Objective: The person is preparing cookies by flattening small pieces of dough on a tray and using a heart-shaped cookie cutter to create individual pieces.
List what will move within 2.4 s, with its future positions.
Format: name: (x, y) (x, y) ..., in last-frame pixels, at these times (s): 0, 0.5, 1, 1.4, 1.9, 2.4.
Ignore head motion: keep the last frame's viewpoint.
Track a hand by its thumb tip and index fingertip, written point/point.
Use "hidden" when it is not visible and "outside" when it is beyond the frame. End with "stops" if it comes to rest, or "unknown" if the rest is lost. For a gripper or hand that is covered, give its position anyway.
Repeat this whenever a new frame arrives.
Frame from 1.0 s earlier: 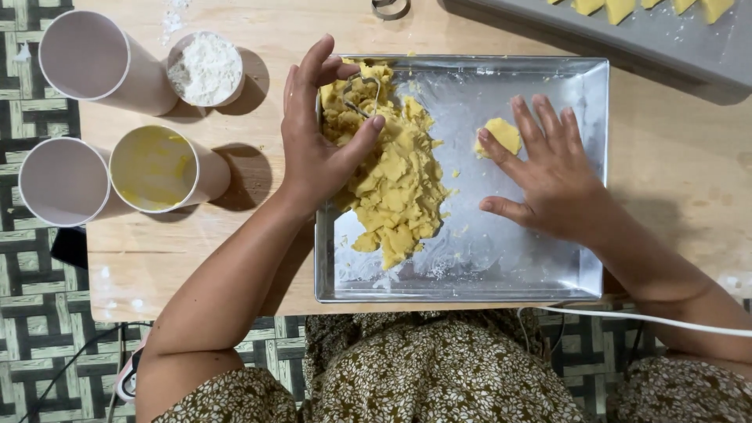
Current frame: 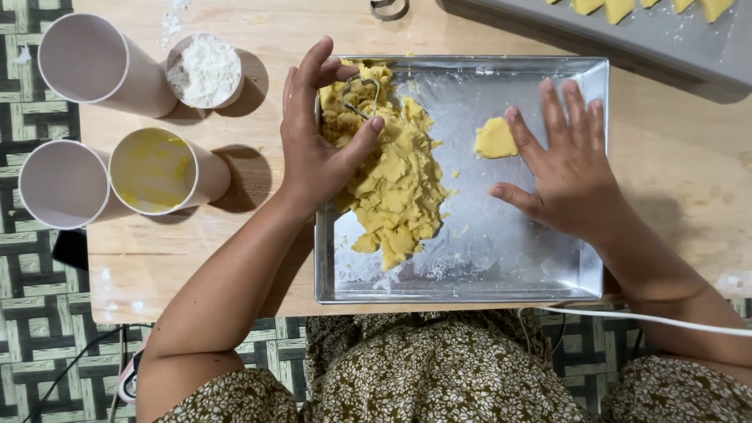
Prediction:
heart-shaped metal cookie cutter: (361, 98) (361, 98) (360, 98) (362, 99) (400, 144) (385, 135)
left hand: (380, 117)/(327, 46) (381, 115)/(328, 46) (378, 117)/(326, 45) (380, 118)/(329, 47) (413, 161)/(387, 107) (401, 149)/(357, 94)
right hand: (493, 186)/(510, 108) (488, 204)/(492, 127) (489, 194)/(495, 121) (492, 186)/(505, 117) (475, 188)/(475, 185) (420, 232)/(400, 145)

